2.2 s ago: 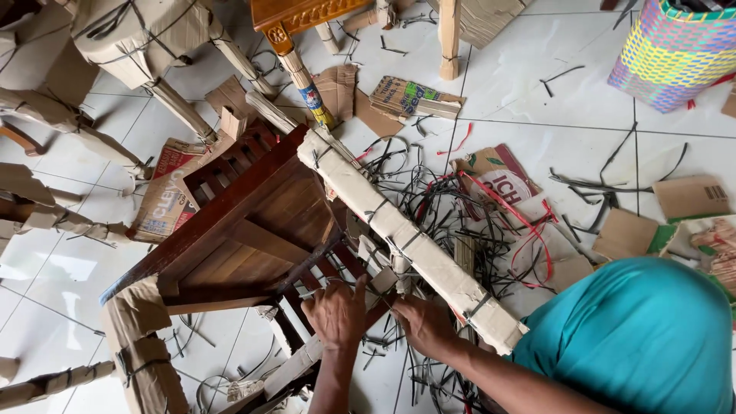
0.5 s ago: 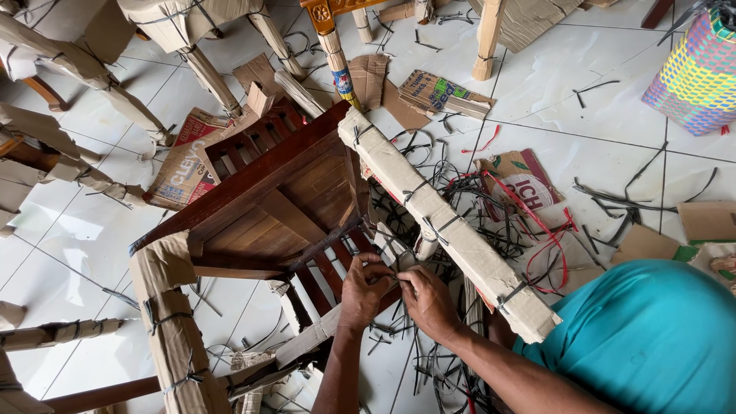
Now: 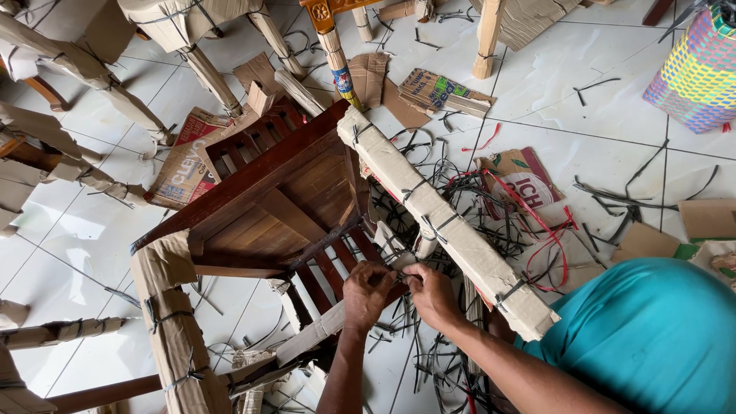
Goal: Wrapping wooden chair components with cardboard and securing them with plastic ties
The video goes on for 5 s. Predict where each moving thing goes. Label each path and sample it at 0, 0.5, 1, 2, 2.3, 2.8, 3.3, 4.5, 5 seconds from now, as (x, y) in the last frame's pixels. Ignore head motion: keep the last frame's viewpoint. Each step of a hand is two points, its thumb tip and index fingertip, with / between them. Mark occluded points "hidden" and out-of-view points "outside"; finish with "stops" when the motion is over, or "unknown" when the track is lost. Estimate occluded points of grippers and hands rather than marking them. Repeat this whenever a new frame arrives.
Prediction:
red-handled cutter: (471, 401) (471, 401) (471, 401) (471, 401) (471, 401) (464, 379) (457, 359) (427, 290) (418, 291)
left hand: (393, 269)/(389, 276) (405, 279)/(401, 278) (371, 262)/(374, 265) (395, 292)/(404, 292) (393, 282)/(407, 285) (397, 288)/(405, 289) (397, 293)/(405, 294) (410, 297)/(415, 300) (406, 301)/(411, 301)
right hand: (411, 283)/(403, 274) (409, 285)/(402, 277) (437, 308)/(428, 309) (418, 357)/(435, 371) (434, 354)/(428, 342) (453, 411)/(473, 406) (478, 370)/(482, 385) (448, 294)/(431, 281) (441, 296)/(443, 297)

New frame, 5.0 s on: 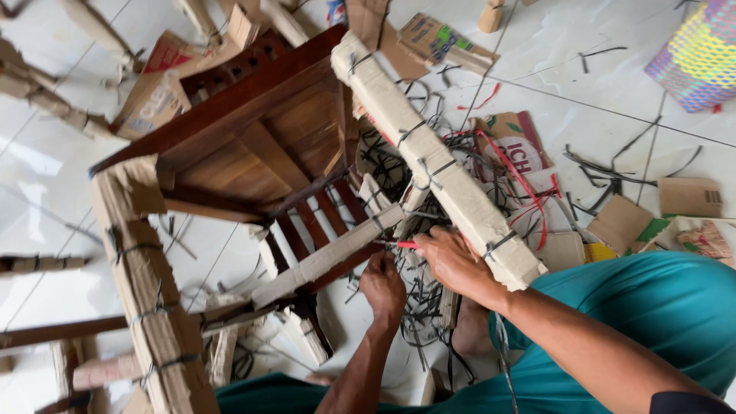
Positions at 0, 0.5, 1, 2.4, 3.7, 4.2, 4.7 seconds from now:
red-handled cutter: (404, 244) (424, 247) (419, 295) hidden (395, 333) stops
dark gray plastic strand: hidden (365, 267) (359, 261) (331, 247) (352, 237) (344, 261) (329, 240)
left hand: (388, 255)/(394, 256) (372, 264)/(381, 264) (356, 258)/(367, 263) (335, 253)/(341, 258) (324, 252)/(329, 236) (312, 243)/(321, 236) (322, 245)/(319, 243)
right hand: (425, 253)/(426, 253) (420, 260)/(421, 251) (443, 304)/(432, 302) (345, 246)/(343, 248) (352, 250)/(346, 236) (352, 261)/(348, 255) (343, 244)/(337, 240)

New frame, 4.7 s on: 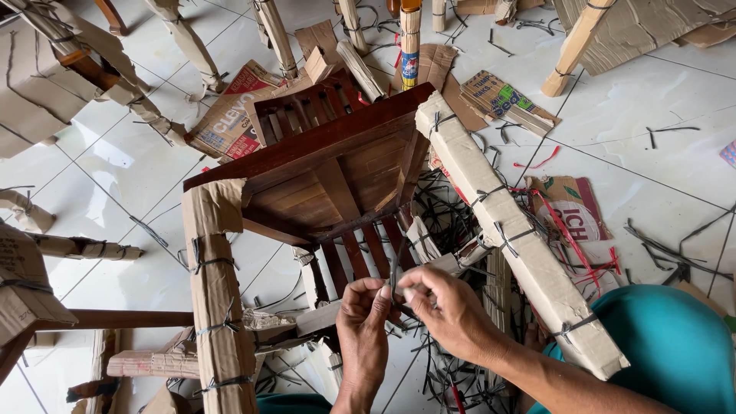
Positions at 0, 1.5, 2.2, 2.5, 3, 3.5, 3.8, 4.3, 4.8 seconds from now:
dark gray plastic strand: (393, 285) (401, 287) (398, 286) (398, 285) (395, 289) (402, 311) stops
left hand: (385, 289)/(382, 286) (399, 297)/(400, 292) (396, 298)/(398, 293) (399, 296)/(399, 288) (392, 296)/(396, 298) (394, 309)/(399, 313) (395, 306)/(395, 312) (394, 314)/(401, 318) (397, 304)/(403, 300)
right hand: (409, 292)/(402, 286) (411, 286)/(422, 300) (406, 291)/(407, 292) (412, 290)/(408, 291) (401, 296)/(402, 292) (409, 299)/(409, 308) stops

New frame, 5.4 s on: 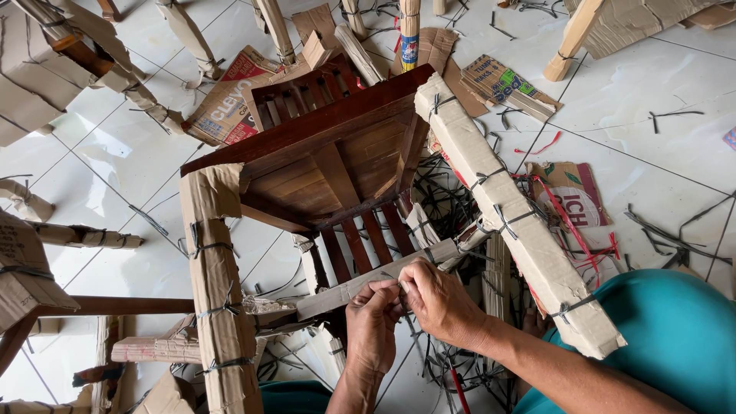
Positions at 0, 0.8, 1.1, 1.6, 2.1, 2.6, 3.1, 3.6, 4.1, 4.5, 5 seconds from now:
dark gray plastic strand: (401, 293) (398, 291) (401, 293) (401, 297) (402, 294) (400, 294) (404, 300) (400, 300) (410, 297) (406, 295) (420, 290)
left hand: (396, 289)/(397, 285) (395, 295)/(378, 277) (396, 292)/(401, 285) (393, 288)/(397, 287) (395, 290)/(400, 291) (392, 296)/(397, 298) (396, 291)/(398, 294) (395, 287)/(395, 290) (398, 291)/(400, 295) (404, 291)/(407, 291) (412, 290)/(424, 293)
right hand: (407, 284)/(408, 288) (417, 284)/(410, 292) (404, 287)/(404, 288) (404, 288)/(402, 286) (407, 288)/(404, 288) (411, 284)/(406, 292) (406, 279)/(408, 287) (402, 283)/(411, 292) (408, 275)/(405, 285) (399, 278)/(386, 268) (413, 256)/(407, 255)

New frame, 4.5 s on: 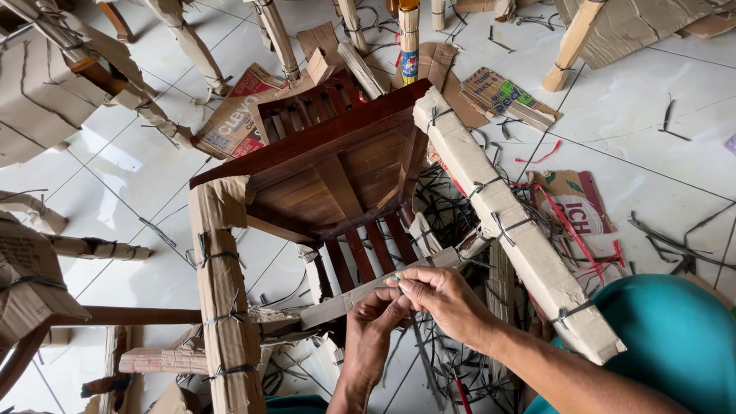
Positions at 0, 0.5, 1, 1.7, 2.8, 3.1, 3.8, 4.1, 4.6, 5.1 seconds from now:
dark gray plastic strand: (408, 301) (422, 297) (421, 298) (414, 282) (395, 284) (395, 282) (394, 282) (396, 280) (396, 285) (393, 287)
left hand: (406, 298)/(409, 298) (414, 297)/(426, 300) (411, 297)/(419, 307) (395, 287)/(400, 289) (387, 286)/(394, 294) (390, 289)/(396, 293) (385, 287)/(391, 292) (390, 290)/(396, 280) (400, 292)/(400, 285) (398, 292)/(401, 285)
right hand: (402, 285)/(389, 275) (415, 264)/(409, 262) (421, 264)/(412, 271) (440, 248)/(435, 256) (405, 281)/(406, 288) (414, 268)/(403, 266) (402, 287)/(404, 293) (406, 282)/(405, 288) (405, 282)/(409, 291) (412, 279)/(402, 280)

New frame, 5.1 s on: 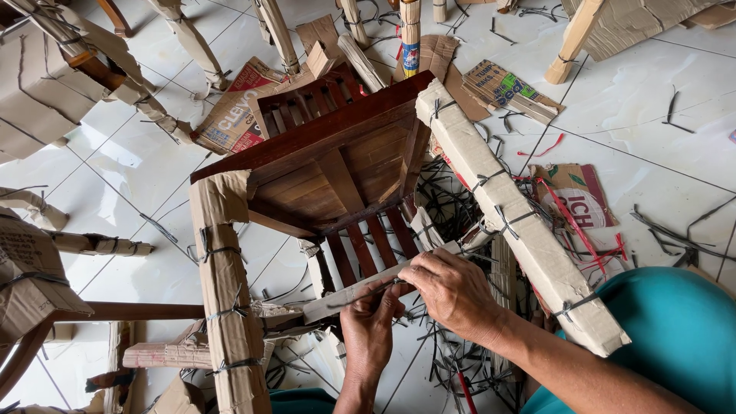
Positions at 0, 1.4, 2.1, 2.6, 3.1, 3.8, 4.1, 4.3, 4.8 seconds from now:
left hand: (398, 287)/(401, 279) (390, 290)/(364, 267) (387, 281)/(396, 278) (399, 285)/(399, 286) (386, 286)/(385, 284) stops
right hand: (412, 274)/(402, 274) (394, 285)/(407, 286) (403, 273)/(400, 267) (407, 265)/(406, 268) (400, 282)/(399, 279) (408, 278)/(413, 284) (401, 285)/(396, 276) (404, 281)/(404, 281) (405, 277)/(408, 282)

